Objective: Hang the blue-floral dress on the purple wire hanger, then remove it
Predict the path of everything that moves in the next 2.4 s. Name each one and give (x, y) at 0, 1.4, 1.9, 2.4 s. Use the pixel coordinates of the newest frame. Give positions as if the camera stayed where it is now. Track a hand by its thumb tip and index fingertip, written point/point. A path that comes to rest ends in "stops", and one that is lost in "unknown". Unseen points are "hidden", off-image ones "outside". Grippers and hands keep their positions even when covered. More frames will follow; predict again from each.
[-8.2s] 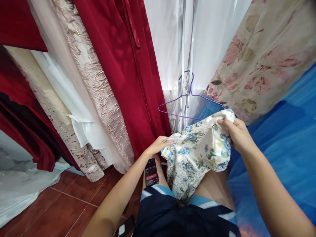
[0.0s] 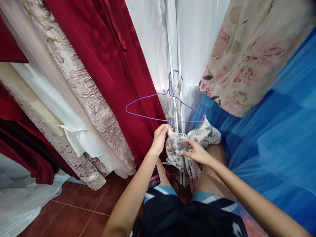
blue-floral white dress: (189, 146) (189, 140) (176, 138) (173, 133)
left hand: (169, 127)/(170, 129) (162, 140)/(160, 143) (148, 115)/(147, 115) (147, 111)/(144, 103)
right hand: (182, 152)/(182, 145) (197, 108)/(196, 113) (198, 112)/(195, 115) (194, 114)/(189, 116)

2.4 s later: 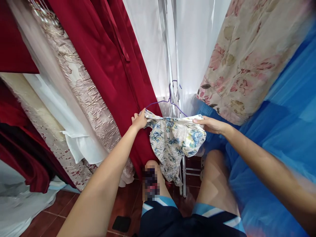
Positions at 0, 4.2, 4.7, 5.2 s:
blue-floral white dress: (173, 140) (178, 147) (184, 146) (188, 141)
right hand: (193, 122)/(188, 123) (188, 160)/(191, 157) (193, 168)/(201, 174) (191, 171)/(195, 176)

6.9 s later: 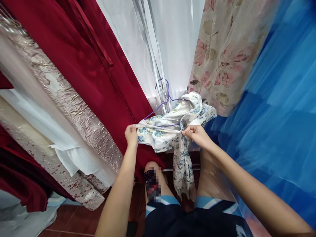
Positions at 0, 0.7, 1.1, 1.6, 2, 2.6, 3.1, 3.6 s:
blue-floral white dress: (179, 132) (191, 139) (191, 157) (184, 175) (184, 154) (175, 146) (167, 145) (177, 146)
left hand: (134, 126)/(136, 126) (186, 135)/(187, 137) (189, 137)/(191, 140) (186, 163)/(188, 160) (148, 146)/(151, 149) (138, 123)/(145, 120) (126, 122)/(135, 116) (145, 114)/(149, 113)
right hand: (181, 132)/(186, 136) (186, 151)/(181, 133) (192, 131)/(192, 133) (192, 145)/(190, 139) (194, 123)/(193, 116) (190, 127)/(189, 129) (186, 126)/(188, 129) (202, 122)/(194, 115)

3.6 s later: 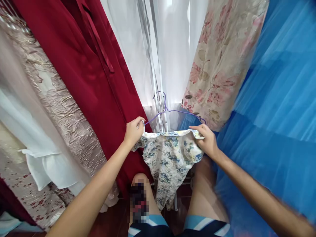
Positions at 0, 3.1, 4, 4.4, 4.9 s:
blue-floral white dress: (170, 158) (161, 161) (164, 152) (161, 155) (163, 157)
left hand: (141, 123)/(145, 122) (140, 185)/(150, 173) (173, 179)/(175, 182) (168, 175)/(169, 175) (151, 117)/(153, 120)
right hand: (195, 135)/(189, 128) (169, 169)/(171, 171) (169, 144)/(174, 149) (160, 123)/(164, 126) (161, 132)/(168, 138)

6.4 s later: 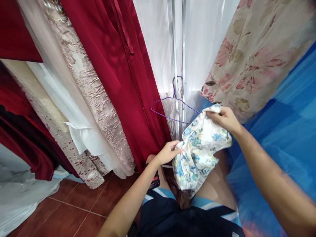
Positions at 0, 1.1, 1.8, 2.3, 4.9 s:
blue-floral white dress: (198, 148) (182, 145) (186, 142) (186, 136) (184, 141)
left hand: (184, 150)/(182, 151) (147, 132)/(151, 133) (158, 112)/(156, 101) (151, 106)/(152, 109) (177, 166)/(167, 158)
right hand: (205, 114)/(205, 115) (187, 107)/(191, 113) (200, 110)/(194, 109) unknown

